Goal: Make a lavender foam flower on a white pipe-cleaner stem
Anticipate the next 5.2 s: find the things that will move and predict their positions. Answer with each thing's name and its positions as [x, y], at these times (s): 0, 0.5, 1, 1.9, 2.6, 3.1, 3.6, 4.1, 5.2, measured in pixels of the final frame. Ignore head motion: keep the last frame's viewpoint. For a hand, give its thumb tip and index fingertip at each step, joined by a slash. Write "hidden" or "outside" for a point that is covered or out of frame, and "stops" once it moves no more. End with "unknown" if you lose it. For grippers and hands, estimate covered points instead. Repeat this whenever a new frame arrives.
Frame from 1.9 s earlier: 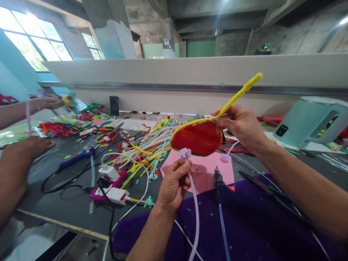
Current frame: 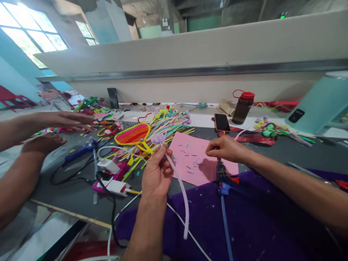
lavender flower on pipe-cleaner stem: [173, 168] [181, 171] [189, 174] [213, 182] [214, 183] [215, 184] [215, 184] stops
left hand: [166, 149]/[166, 148] [177, 152]/[177, 150] [187, 154]/[186, 154] [212, 164]/[212, 168] [213, 165]/[212, 169] [213, 165]/[213, 168] [213, 166]/[213, 168] [213, 166]/[212, 168] [214, 167]/[215, 169]
right hand: [209, 154]/[207, 157] [198, 152]/[196, 153] [201, 150]/[199, 151] [219, 168]/[219, 168] [217, 166]/[215, 168] [218, 167]/[218, 169] [220, 162]/[217, 169] [219, 168]/[218, 172] [223, 169]/[220, 171]

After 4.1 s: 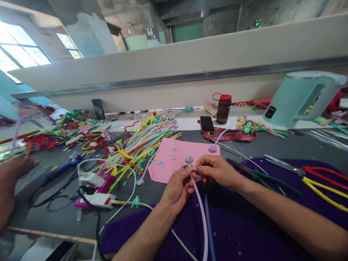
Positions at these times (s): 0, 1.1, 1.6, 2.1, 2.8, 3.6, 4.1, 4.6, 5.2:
lavender flower on pipe-cleaner stem: [195, 186] [195, 187] [184, 181] stops
blue hot glue gun: [204, 181] [204, 181] [204, 181] [216, 164] [211, 170] [208, 170] [207, 171] stops
left hand: [193, 168]/[193, 170] [194, 168]/[196, 171] [182, 164]/[182, 166] [181, 164]/[181, 165] [182, 165]/[184, 166] [183, 165]/[185, 167] [182, 164]/[184, 167] [183, 164]/[184, 168] [183, 164]/[186, 170]
right hand: [196, 169]/[197, 173] [201, 170]/[198, 172] [220, 188]/[217, 180] [219, 180]/[211, 174] [220, 186]/[219, 193] [220, 184]/[219, 193] stops

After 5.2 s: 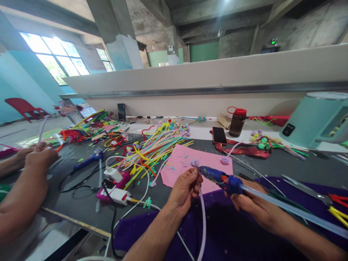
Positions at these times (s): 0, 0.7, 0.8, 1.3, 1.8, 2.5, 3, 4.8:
lavender flower on pipe-cleaner stem: [200, 188] [197, 187] [196, 187] [200, 189] [209, 197] [213, 203] [212, 209] [208, 208]
blue hot glue gun: [221, 179] [229, 176] [226, 177] [214, 189] [212, 182] stops
left hand: [198, 171]/[200, 177] [195, 169]/[196, 174] [194, 169]/[194, 173] [201, 173]/[201, 177] [211, 182]/[213, 192] [217, 192]/[221, 197] [220, 195]/[223, 201] [217, 196]/[217, 206]
right hand: [234, 194]/[238, 205] [240, 193]/[235, 191] [237, 194]/[228, 183] [226, 201]/[220, 191] [222, 192]/[220, 189] [229, 183]/[226, 184] [228, 190]/[226, 191] [231, 189]/[222, 184]

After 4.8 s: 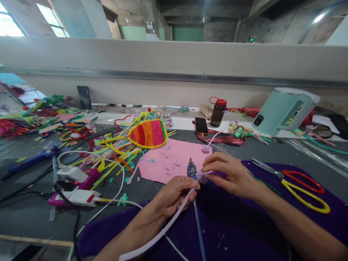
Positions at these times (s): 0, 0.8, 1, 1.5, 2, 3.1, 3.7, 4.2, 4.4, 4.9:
lavender flower on pipe-cleaner stem: [187, 198] [188, 199] [183, 192] [176, 185] [177, 187] [184, 188] [188, 177] [200, 171] [200, 173] [189, 175]
rainbow-striped pipe-cleaner fan: [148, 134] [148, 134] [148, 134] [145, 135] [150, 128] [289, 148] [289, 148] [289, 148] [289, 148] hidden
left hand: [196, 185]/[196, 194] [197, 184]/[200, 191] [191, 175]/[194, 181] [181, 170]/[184, 176] [182, 171]/[185, 177] [188, 172]/[191, 177] [182, 167]/[183, 167] [189, 171]/[189, 178] [185, 167]/[187, 171] [184, 167]/[183, 170]
right hand: [210, 177]/[202, 173] [209, 166]/[202, 161] [186, 147]/[183, 145] [160, 136]/[161, 136] [170, 129]/[170, 132] [277, 164]/[274, 157] [185, 176]/[187, 177] [196, 167]/[196, 170] [193, 168]/[193, 171] [189, 169]/[187, 169]

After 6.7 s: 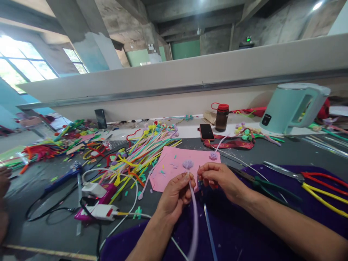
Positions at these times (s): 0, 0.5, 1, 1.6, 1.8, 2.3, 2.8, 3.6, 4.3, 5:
lavender flower on pipe-cleaner stem: [192, 190] [194, 189] [195, 192] [193, 190] [192, 189] [195, 193] [195, 194] [199, 203] [202, 203] [192, 194]
left hand: [191, 176]/[193, 180] [189, 175]/[193, 178] [191, 177]/[194, 180] [189, 175]/[192, 179] [188, 175]/[192, 179] [195, 179]/[198, 182] [195, 181]/[198, 186] [203, 190]/[205, 199] [204, 192]/[206, 196] [187, 185]/[190, 181]
right hand: [204, 176]/[200, 176] [202, 179]/[209, 191] [203, 185]/[209, 191] [204, 189]/[199, 190] [202, 189]/[208, 198] [204, 183]/[203, 182] [203, 177]/[200, 181] [212, 192]/[199, 175] [209, 188]/[202, 179] [193, 201]/[192, 206]

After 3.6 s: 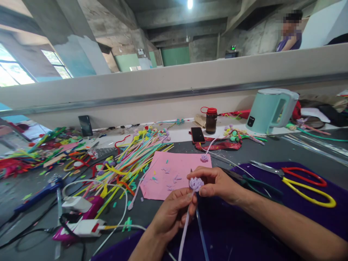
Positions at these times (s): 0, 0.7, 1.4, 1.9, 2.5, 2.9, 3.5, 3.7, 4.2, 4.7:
lavender flower on pipe-cleaner stem: [189, 207] [193, 207] [182, 198] [191, 203] [190, 204] [182, 203] [179, 201] [182, 203] [186, 205] [187, 202]
left hand: [193, 194]/[195, 203] [194, 195]/[196, 199] [177, 190]/[180, 186] [185, 196]/[182, 196] [183, 193]/[183, 193] [179, 187]/[176, 191] [177, 184]/[173, 188] [182, 185]/[176, 190] [181, 183]/[179, 189] [182, 183]/[183, 188]
right hand: [200, 195]/[189, 179] [199, 191]/[191, 183] [183, 206]/[183, 211] [186, 201]/[191, 210] [185, 201]/[186, 214] [182, 211]/[185, 224] [181, 217]/[182, 223] [182, 208]/[186, 214] [185, 202]/[187, 212] [183, 205]/[188, 211]

